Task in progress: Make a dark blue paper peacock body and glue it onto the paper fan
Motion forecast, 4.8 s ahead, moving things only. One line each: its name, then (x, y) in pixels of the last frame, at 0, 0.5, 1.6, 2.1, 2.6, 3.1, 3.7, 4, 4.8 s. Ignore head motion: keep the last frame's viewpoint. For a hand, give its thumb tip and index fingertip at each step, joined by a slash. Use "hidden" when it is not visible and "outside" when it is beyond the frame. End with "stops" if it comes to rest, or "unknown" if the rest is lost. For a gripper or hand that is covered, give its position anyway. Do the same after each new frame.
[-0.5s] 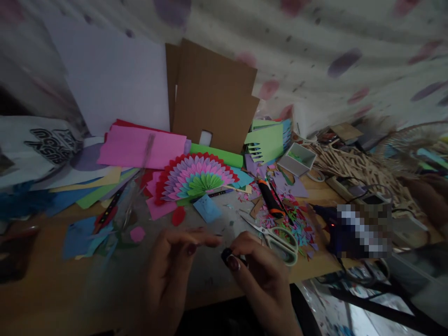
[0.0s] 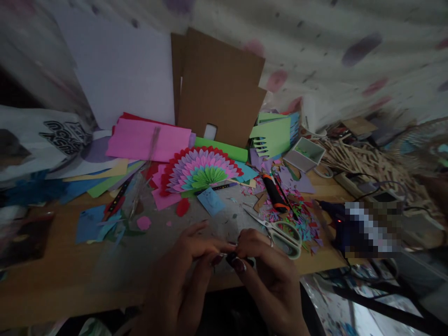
dark blue paper peacock body: (234, 259) (231, 265) (247, 275) (253, 278) (257, 266) (257, 256) (247, 244) (251, 241) (252, 241)
left hand: (208, 253)/(225, 257) (209, 254)/(226, 257) (220, 261)/(234, 265) (221, 261)/(234, 268) (220, 268)/(235, 249) (221, 261)/(237, 246) (212, 228)/(220, 221) (219, 233)/(228, 228) (223, 244)/(245, 231)
right hand: (237, 259)/(235, 266) (233, 258)/(231, 265) (239, 264)/(239, 275) (241, 267)/(243, 278) (244, 256)/(245, 273) (243, 251)/(243, 266) (239, 243)/(237, 254) stops

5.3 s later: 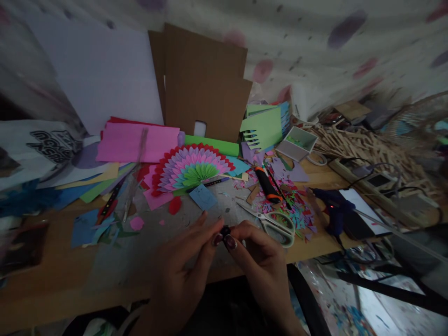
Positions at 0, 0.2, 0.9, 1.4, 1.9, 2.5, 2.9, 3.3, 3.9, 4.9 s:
dark blue paper peacock body: (226, 234) (226, 235) (220, 238) (217, 240) (218, 242) (217, 245) (217, 238) (216, 235) (215, 237) (235, 224)
left hand: (212, 239)/(228, 225) (210, 237)/(222, 223) (216, 223)/(217, 228) (215, 225)/(215, 229) (216, 225)/(216, 231) (216, 229)/(218, 236) (205, 213)/(212, 231) (211, 232)/(212, 231) (200, 230)/(205, 234) (204, 225)/(207, 235)
right hand: (227, 236)/(226, 249) (228, 238)/(224, 248) (223, 240)/(222, 249) (221, 244)/(220, 252) (222, 245)/(221, 255) (221, 247)/(221, 259) (220, 238)/(218, 249) (219, 238)/(215, 247) (216, 238)/(213, 250) (213, 231)/(205, 245)

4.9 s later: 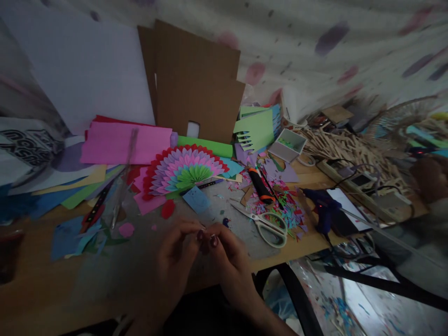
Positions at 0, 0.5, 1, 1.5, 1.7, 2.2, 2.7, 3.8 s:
dark blue hot glue gun: (323, 203) (323, 203) (326, 202) (348, 232) (310, 243) (300, 244) (301, 247) (297, 245)
left hand: (200, 230)/(203, 240) (207, 240)/(214, 237) (192, 225)/(195, 235) (220, 223)/(223, 229) (224, 225)/(230, 230) (220, 231)/(229, 237) (220, 233)/(232, 241) (219, 235)/(231, 243)
right hand: (209, 236)/(201, 250) (215, 227)/(216, 254) (308, 205)/(320, 211) (350, 241)/(320, 239) (317, 252)/(300, 246) (315, 257)/(287, 243) (314, 259)/(290, 255) (312, 256)/(292, 251)

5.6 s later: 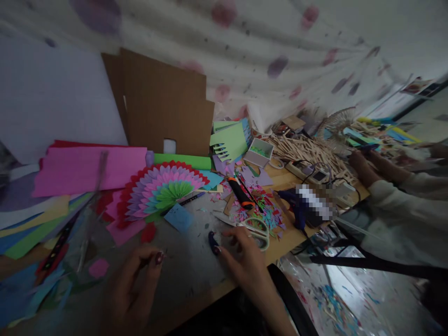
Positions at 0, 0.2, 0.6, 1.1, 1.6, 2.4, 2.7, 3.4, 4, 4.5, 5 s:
dark blue paper peacock body: (213, 243) (209, 240) (200, 240) (136, 303) (115, 317) (121, 317) (122, 317) (119, 329) (142, 318) (144, 308) (149, 298)
left hand: (159, 256)/(160, 262) (142, 268)/(145, 273) (155, 259)/(165, 265) (153, 283)/(162, 292) (156, 293)/(176, 283) (160, 291)/(173, 288) (161, 292)/(173, 287) (163, 296)/(176, 289) (164, 292)/(178, 283) (164, 289)/(181, 281) (166, 284)/(183, 283)
right hand: (222, 247)/(224, 240) (214, 242)/(215, 239) (207, 245)/(210, 251) (180, 286)/(189, 303) (189, 288)/(186, 299) (181, 291)/(187, 308) (183, 293)/(189, 310) (184, 294)/(184, 309) (184, 292)/(188, 306) (186, 288)/(190, 302) (186, 283)/(190, 301)

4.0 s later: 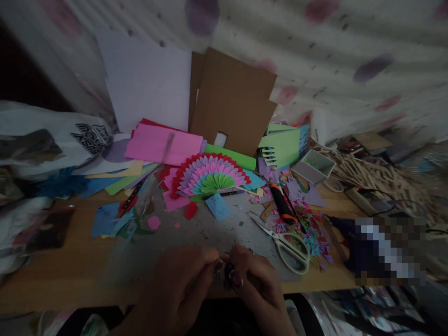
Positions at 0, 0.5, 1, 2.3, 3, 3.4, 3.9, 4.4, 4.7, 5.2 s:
dark blue paper peacock body: (228, 273) (228, 267) (229, 263) (234, 251) (235, 260) (233, 262) (230, 263) stops
left hand: (209, 264)/(221, 262) (210, 261)/(226, 261) (212, 258)/(225, 265) (216, 262)/(231, 243) (221, 246)/(228, 253) (222, 247)/(228, 256) (219, 248)/(226, 255) (220, 247)/(227, 256) (222, 247)/(229, 258) (222, 248)/(228, 259)
right hand: (232, 272)/(230, 287) (233, 270)/(230, 284) (234, 265)/(232, 283) (237, 251)/(236, 271) (237, 260)/(239, 279) (236, 262)/(237, 281) (236, 260)/(232, 283) (237, 260)/(230, 282) stops

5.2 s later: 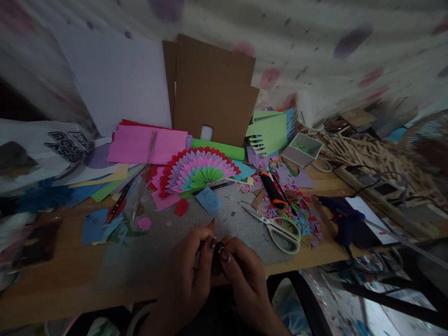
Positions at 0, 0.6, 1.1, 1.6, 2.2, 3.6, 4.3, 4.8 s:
dark blue paper peacock body: (217, 256) (220, 258) (229, 240) (228, 251) (238, 255) (249, 234) (241, 217) (241, 217)
left hand: (209, 240)/(215, 249) (211, 242)/(217, 250) (221, 236)/(225, 238) (221, 240)/(222, 247) (229, 246)/(228, 257) (231, 229)/(238, 233) (228, 231)/(231, 235) (204, 219)/(197, 229)
right hand: (222, 252)/(218, 272) (226, 252)/(221, 274) (228, 233)/(220, 250) (237, 226)/(231, 238) (244, 229)/(244, 247) (245, 224)/(235, 237) (297, 225)/(288, 233) (344, 211)/(344, 219)

